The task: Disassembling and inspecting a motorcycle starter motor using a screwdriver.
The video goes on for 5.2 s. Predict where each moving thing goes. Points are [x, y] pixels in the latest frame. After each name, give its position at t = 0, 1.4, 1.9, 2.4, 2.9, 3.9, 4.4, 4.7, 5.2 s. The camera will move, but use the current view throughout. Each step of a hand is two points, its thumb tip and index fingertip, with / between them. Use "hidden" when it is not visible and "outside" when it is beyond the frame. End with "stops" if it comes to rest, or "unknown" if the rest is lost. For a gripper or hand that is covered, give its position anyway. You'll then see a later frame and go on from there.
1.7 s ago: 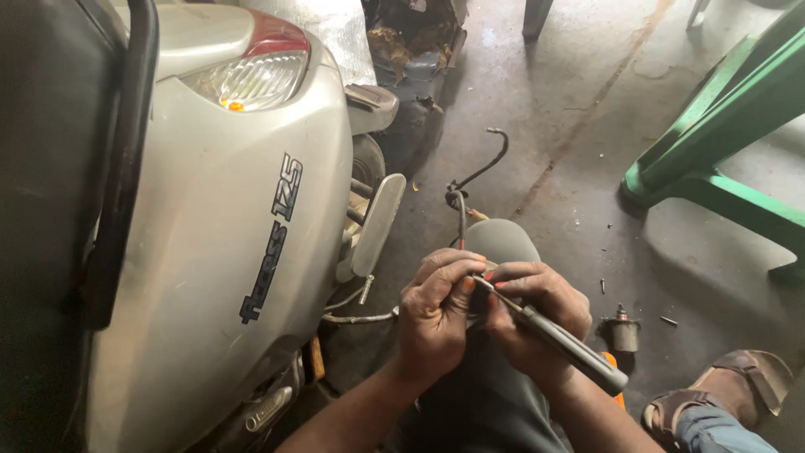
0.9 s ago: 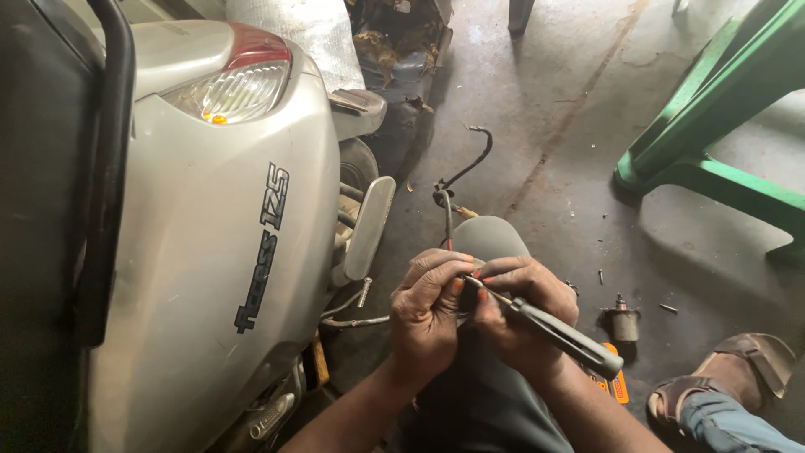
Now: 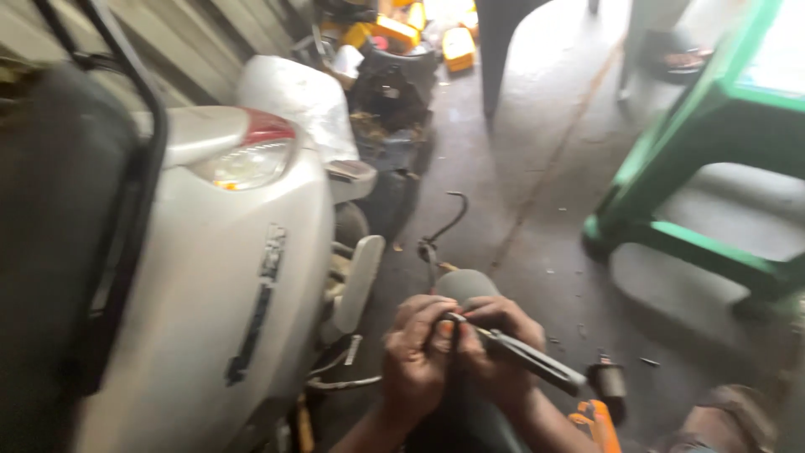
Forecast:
grey-handled screwdriver: [525, 356] [523, 362] [527, 366] [512, 373] [510, 374] [544, 333] [543, 341] [538, 342] [534, 343]
left hand: [448, 319]/[450, 309] [447, 319]/[455, 313] [433, 308]/[444, 302] [435, 310]/[447, 306] [442, 313]/[450, 310] [454, 318]/[461, 311] [451, 318]/[462, 310] [453, 323]/[462, 316] [450, 325]/[457, 319]

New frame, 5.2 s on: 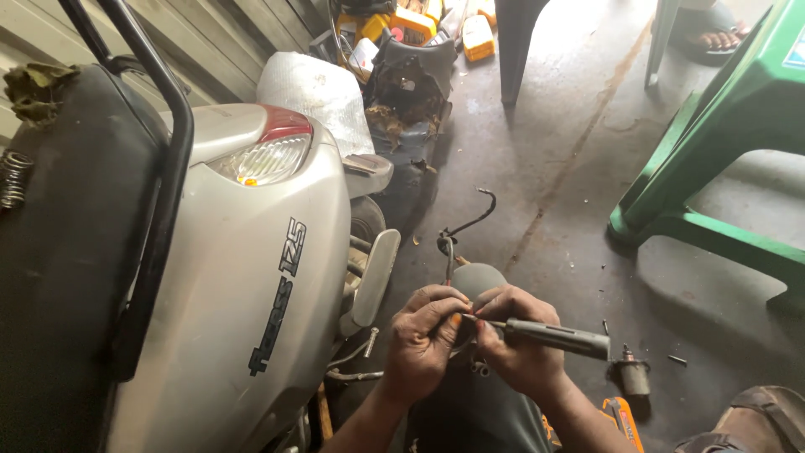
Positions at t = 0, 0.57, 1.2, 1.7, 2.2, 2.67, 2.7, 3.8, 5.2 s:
grey-handled screwdriver: [543, 332] [542, 334] [546, 321] [543, 311] [533, 318] [537, 319] [535, 323] [535, 323] [555, 297]
starter motor housing with cable: [464, 336] [463, 335] [456, 330] [452, 316] [451, 318] [455, 316] [455, 316] [455, 317] [444, 319]
left hand: [460, 314]/[467, 308] [457, 314]/[465, 306] [447, 305]/[454, 301] [444, 299]/[453, 291] [446, 295]/[456, 290] [452, 295]/[458, 288] [453, 295]/[459, 288] [454, 296]/[461, 290] [434, 293]/[448, 291]
right hand: [481, 320]/[484, 317] [477, 318]/[484, 316] [488, 312]/[490, 305] [479, 304]/[485, 295] [472, 305]/[476, 294] [470, 303]/[477, 296] [471, 302]/[478, 295] [468, 306]/[475, 301] [512, 287]/[494, 274]

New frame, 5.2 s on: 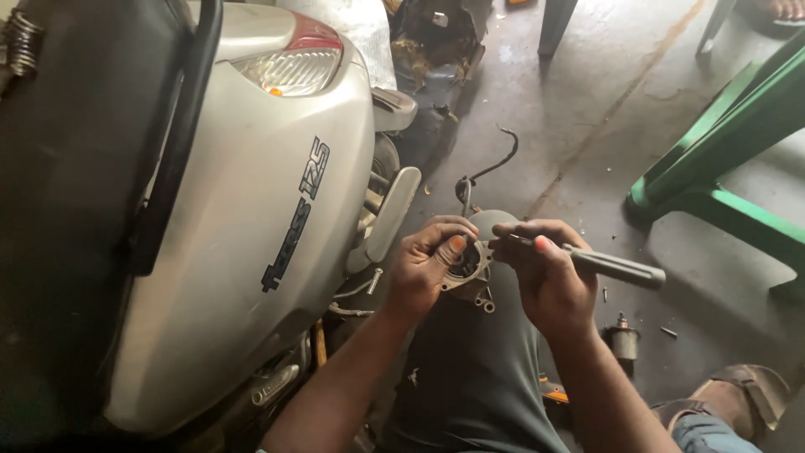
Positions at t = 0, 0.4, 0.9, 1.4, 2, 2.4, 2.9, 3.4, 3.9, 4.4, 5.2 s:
grey-handled screwdriver: [589, 259] [576, 280] [618, 259] [497, 252] [488, 263] [487, 267] [487, 268] [502, 258] [669, 221] [545, 245] [521, 273]
starter motor housing with cable: [467, 267] [481, 287] [490, 287] [477, 280] [476, 268] [480, 268] [469, 265] [480, 289] [480, 278] [469, 275] [483, 298]
dirty yellow-green rag: hidden hidden hidden hidden hidden hidden [451, 212] [482, 256] [602, 240] [502, 256] [498, 279]
left hand: [460, 239]/[475, 240] [487, 254]/[497, 249] [498, 264]/[503, 251] [446, 251]/[451, 196] unknown
right hand: [545, 244]/[526, 228] [552, 267]/[518, 245] [547, 227]/[533, 211] [480, 259]/[477, 241] [485, 284]/[469, 253] [484, 283]/[473, 253] [478, 278]/[483, 245] [485, 255]/[496, 240] [626, 230]/[629, 216] [513, 255]/[512, 241] [501, 279]/[496, 262]

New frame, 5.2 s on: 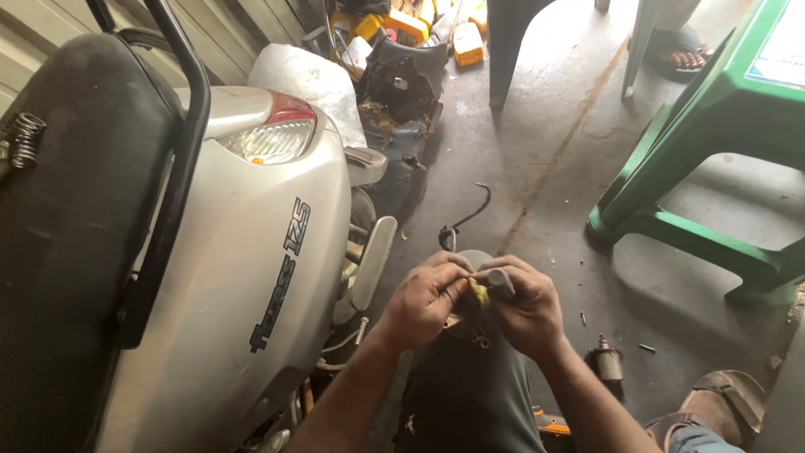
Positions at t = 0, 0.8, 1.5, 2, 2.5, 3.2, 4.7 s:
grey-handled screwdriver: [498, 282] [500, 278] [419, 415] [518, 274] [488, 330] [504, 316] [524, 266]
starter motor housing with cable: [467, 310] [465, 301] [445, 286] [443, 282] [434, 277] [432, 274] [444, 287]
dirty yellow-green rag: [479, 292] [479, 285] [466, 363] [462, 400] stops
left hand: [463, 282]/[470, 282] [461, 274]/[469, 275] [434, 258]/[447, 261] [430, 254]/[444, 256] [418, 247]/[432, 251] [417, 246]/[430, 251] [432, 260]/[444, 259]
right hand: [481, 291]/[474, 275] [473, 283]/[476, 277] [447, 437]/[436, 404] [530, 264]/[497, 284] [475, 360]/[455, 342] [512, 339]/[499, 328] [491, 275]/[497, 248]

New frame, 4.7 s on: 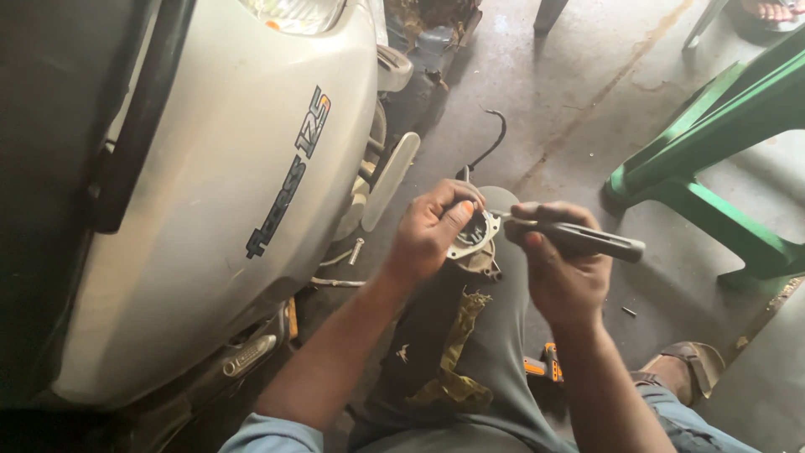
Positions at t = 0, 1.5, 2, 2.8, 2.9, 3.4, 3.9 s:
grey-handled screwdriver: [574, 237] [573, 278] [577, 286] [579, 286] [579, 287] [580, 286] [581, 278]
starter motor housing with cable: [473, 239] [493, 267] [497, 274] [495, 280] [494, 280] [496, 282] [491, 276]
left hand: [467, 206]/[480, 208] [490, 234]/[496, 235] [501, 241]/[503, 239] [497, 247]/[502, 249] stops
right hand: [533, 239]/[547, 210] [513, 252]/[522, 245] [513, 255]/[522, 248] [512, 262]/[518, 253] [511, 264]/[517, 257] [510, 263]/[514, 258] [511, 260]/[513, 251]

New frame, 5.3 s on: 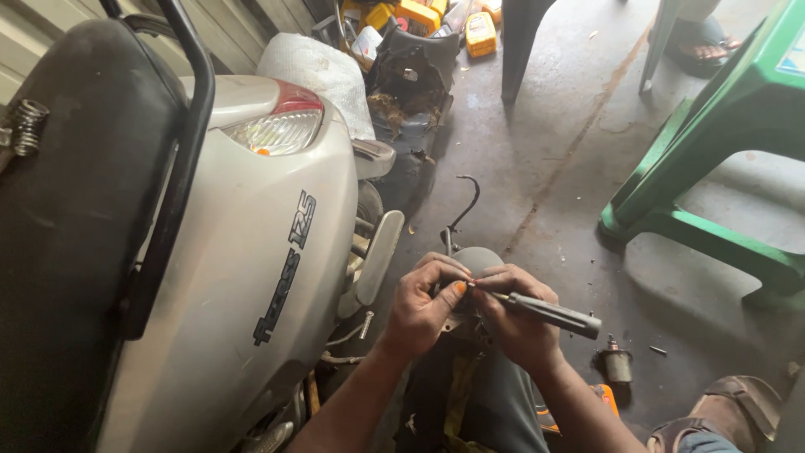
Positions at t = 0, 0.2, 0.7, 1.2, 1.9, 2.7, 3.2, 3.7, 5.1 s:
starter motor housing with cable: [462, 315] [461, 312] [462, 312] [463, 312] [463, 312] [456, 302] [458, 298] [461, 298] [467, 301]

